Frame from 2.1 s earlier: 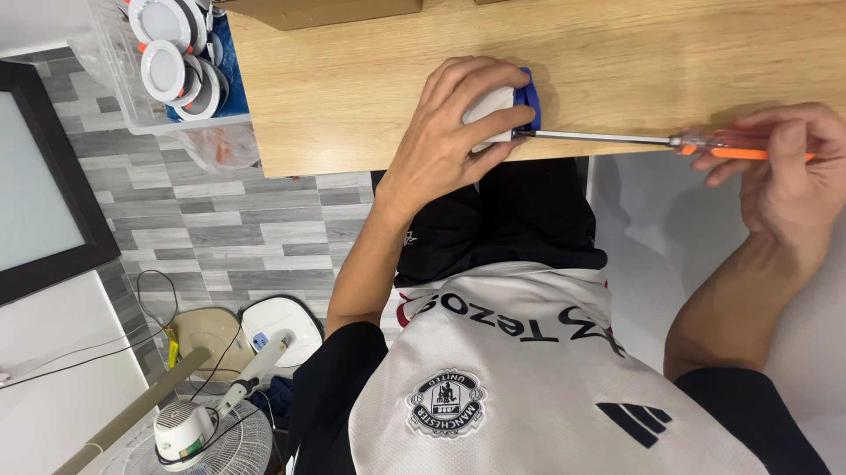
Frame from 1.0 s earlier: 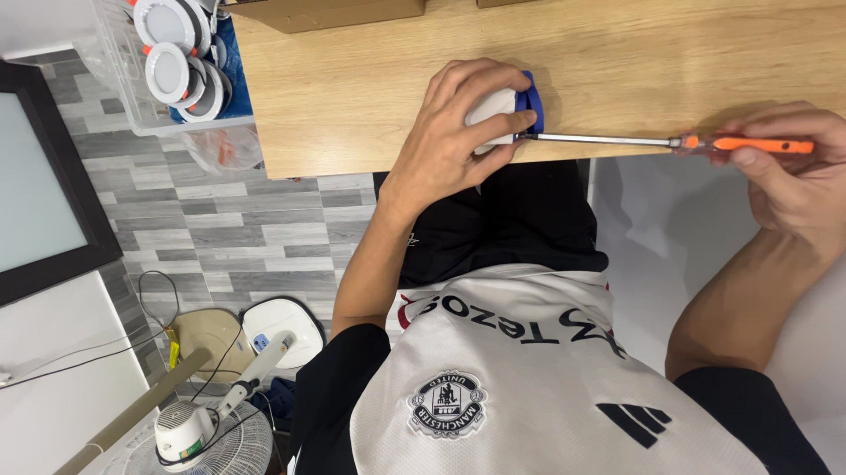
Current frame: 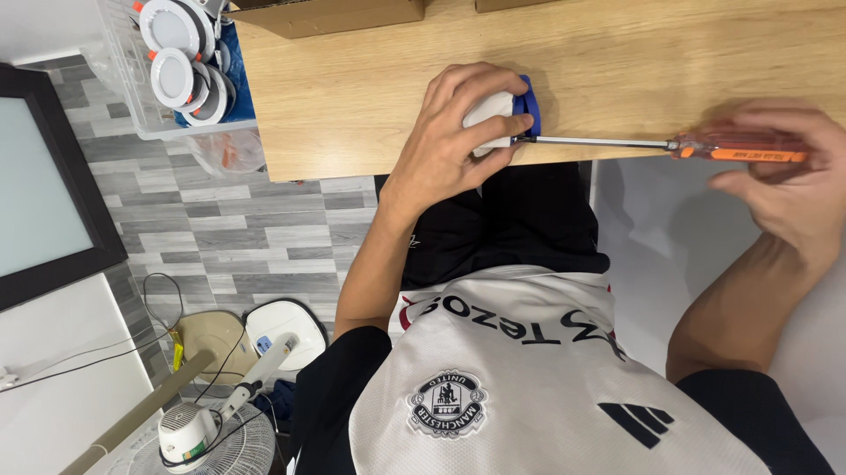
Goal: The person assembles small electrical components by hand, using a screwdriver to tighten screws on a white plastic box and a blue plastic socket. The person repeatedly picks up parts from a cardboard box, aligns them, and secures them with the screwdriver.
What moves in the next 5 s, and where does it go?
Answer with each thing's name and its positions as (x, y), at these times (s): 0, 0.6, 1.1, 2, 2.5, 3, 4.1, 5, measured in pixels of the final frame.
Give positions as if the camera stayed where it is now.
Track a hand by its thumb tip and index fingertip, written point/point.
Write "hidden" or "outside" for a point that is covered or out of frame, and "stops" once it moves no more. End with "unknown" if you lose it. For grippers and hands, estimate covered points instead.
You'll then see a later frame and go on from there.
orange-handled screwdriver: (682, 145) (683, 146) (684, 144) (684, 148) (691, 141) (710, 128) (647, 42) (654, 48)
blue socket with flip lid and black back: (526, 107) (527, 107) (525, 106) (526, 108) (526, 110) (526, 108) (531, 109) (541, 88)
left hand: (526, 145)/(531, 132) (525, 145)/(530, 132) (525, 145)/(530, 132) (515, 149)/(529, 133) (527, 147)/(527, 131) (532, 139)/(526, 143) (514, 104)/(495, 80) (530, 71)/(529, 51)
right hand: (717, 163)/(742, 104) (717, 148)/(745, 105) (710, 145)/(743, 114) (744, 112)/(739, 97) (730, 158)/(761, 134) (742, 145)/(785, 133) (668, 70)/(694, 54) (534, 115)/(554, 50)

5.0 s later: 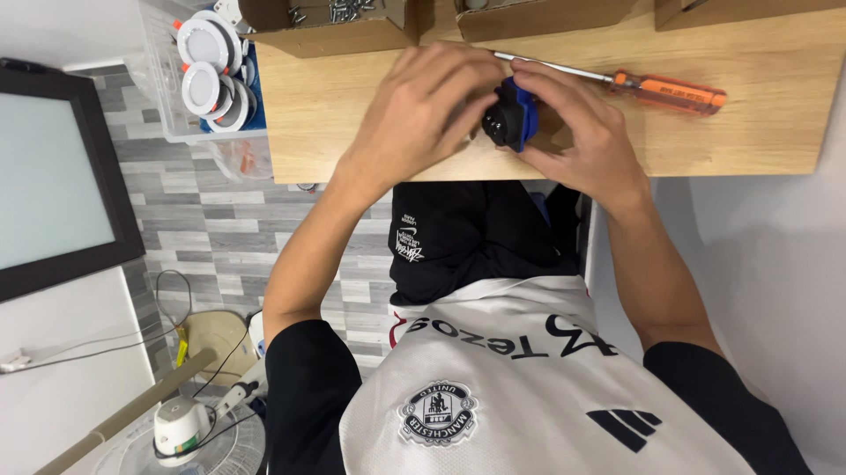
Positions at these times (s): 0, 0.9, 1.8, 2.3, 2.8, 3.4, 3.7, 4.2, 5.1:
orange-handled screwdriver: (619, 83) (619, 83) (570, 67) (540, 56) (562, 72) outside outside outside outside
blue socket with flip lid and black back: (512, 115) (531, 119) outside outside outside hidden hidden hidden hidden
left hand: (497, 100)/(496, 84) outside (717, 69)/outside outside (141, 53)/outside unknown
right hand: (507, 138)/(520, 83) (505, 158)/(556, 85) (581, 58)/outside (554, 103)/(568, 73) (584, 102)/(574, 82) outside/(777, 37) outside outside outside

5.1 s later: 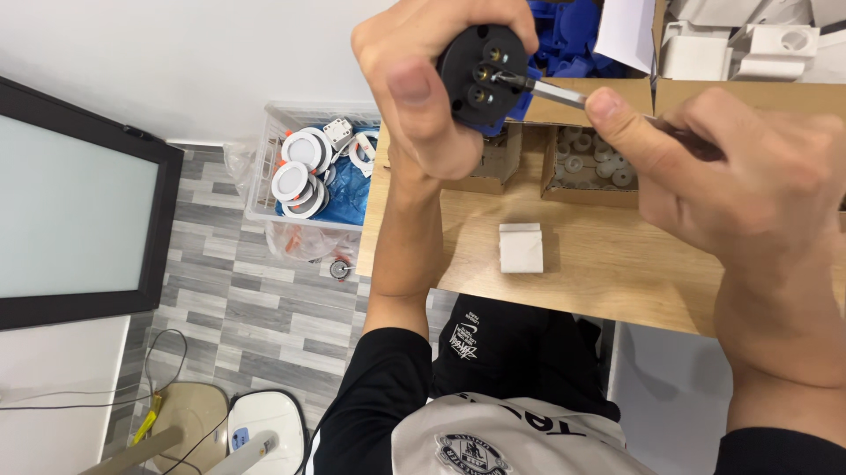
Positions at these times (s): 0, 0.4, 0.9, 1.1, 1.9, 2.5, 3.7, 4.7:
orange-handled screwdriver: (584, 102) (561, 100) (582, 94) (562, 130) (538, 192) (564, 125) (830, 39) (789, 172)
blue socket with flip lid and black back: (485, 77) (481, 66) (453, 68) (455, 78) (506, 127) (466, 74) (443, 14) (660, 31)
left hand: (404, 76)/(530, 70) (419, 67)/(521, 62) (338, 84)/(502, 55) (335, 103)/(504, 69) (445, 154)/(565, 119) (347, 165)/(514, 70) (389, 0)/(384, 19) outside
right hand: (666, 100)/(595, 103) (621, 125)/(580, 107) (662, 115)/(598, 103) (666, 142)/(580, 131) (579, 213)/(543, 189) (650, 143)/(590, 130) (822, 62)/outside (641, 132)/(780, 9)

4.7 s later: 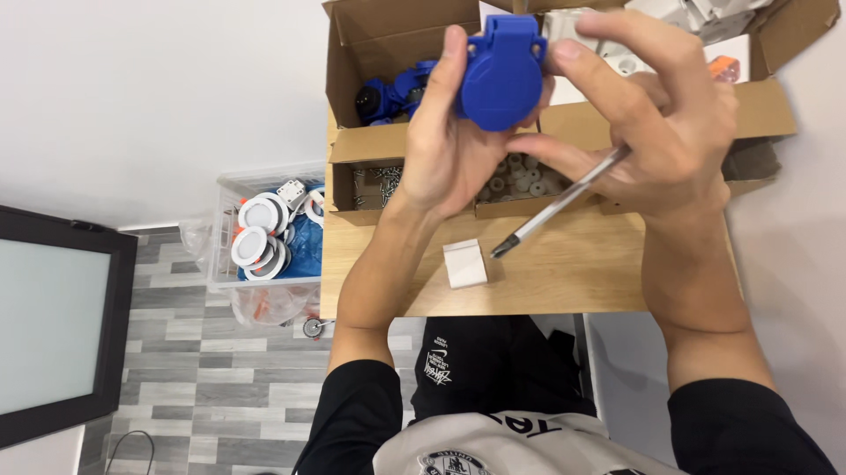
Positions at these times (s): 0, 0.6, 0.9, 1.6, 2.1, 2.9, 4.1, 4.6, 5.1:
orange-handled screwdriver: (611, 160) (605, 165) (721, 106) (595, 181) (701, 113) (598, 172) (580, 160) (480, 264) (482, 262)
blue socket with flip lid and black back: (502, 77) (528, 101) (534, 122) (512, 128) (508, 133) (508, 98) (460, 68) (379, 71) hidden
left hand: (452, 44)/(536, 49) (475, 71)/(548, 54) (489, 66)/(572, 126) (465, 63)/(560, 108) (461, 76)/(537, 145) (483, 101)/(531, 72) (479, 101)/(452, 36) (397, 81)/(375, 56) (396, 51)/(367, 49)
right hand: (511, 148)/(566, 54) (522, 162)/(544, 69) (653, 57)/(636, 144) (478, 176)/(545, 98) (632, 72)/(637, 154) (491, 175)/(537, 88) (519, 133)/(524, 103) (471, 302)/(459, 268) (485, 297)/(457, 260)

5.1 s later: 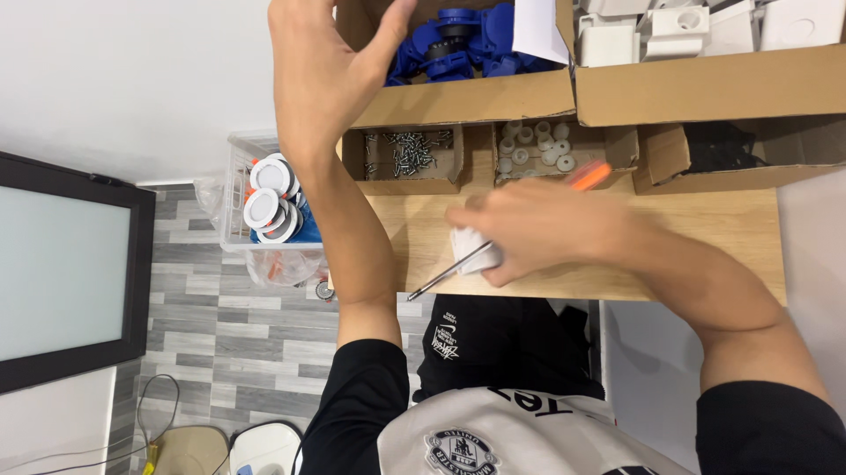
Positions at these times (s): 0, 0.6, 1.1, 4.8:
orange-handled screwdriver: (496, 241) (661, 187) (680, 218) (521, 231)
white plastic box: (473, 248) (577, 105) (554, 69) hidden
left hand: outside (547, 123)/(564, 11) (577, 162)/outside unknown
right hand: (496, 279)/(469, 238) (542, 181)/(620, 107) (550, 170)/(627, 118) (538, 241)/(513, 242)

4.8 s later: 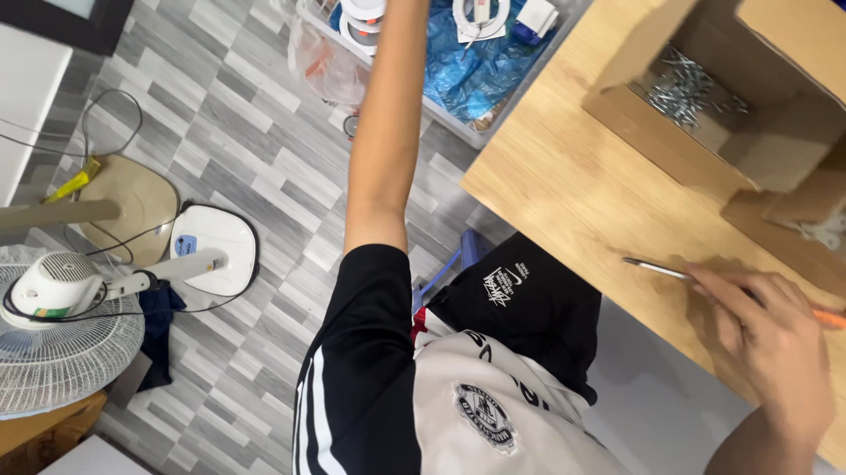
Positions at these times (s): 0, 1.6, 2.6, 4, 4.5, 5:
orange-handled screwdriver: (740, 289) hidden outside stops
assembled white box with blue socket: hidden (417, 215) (698, 343) (696, 342) (702, 350) (702, 352)

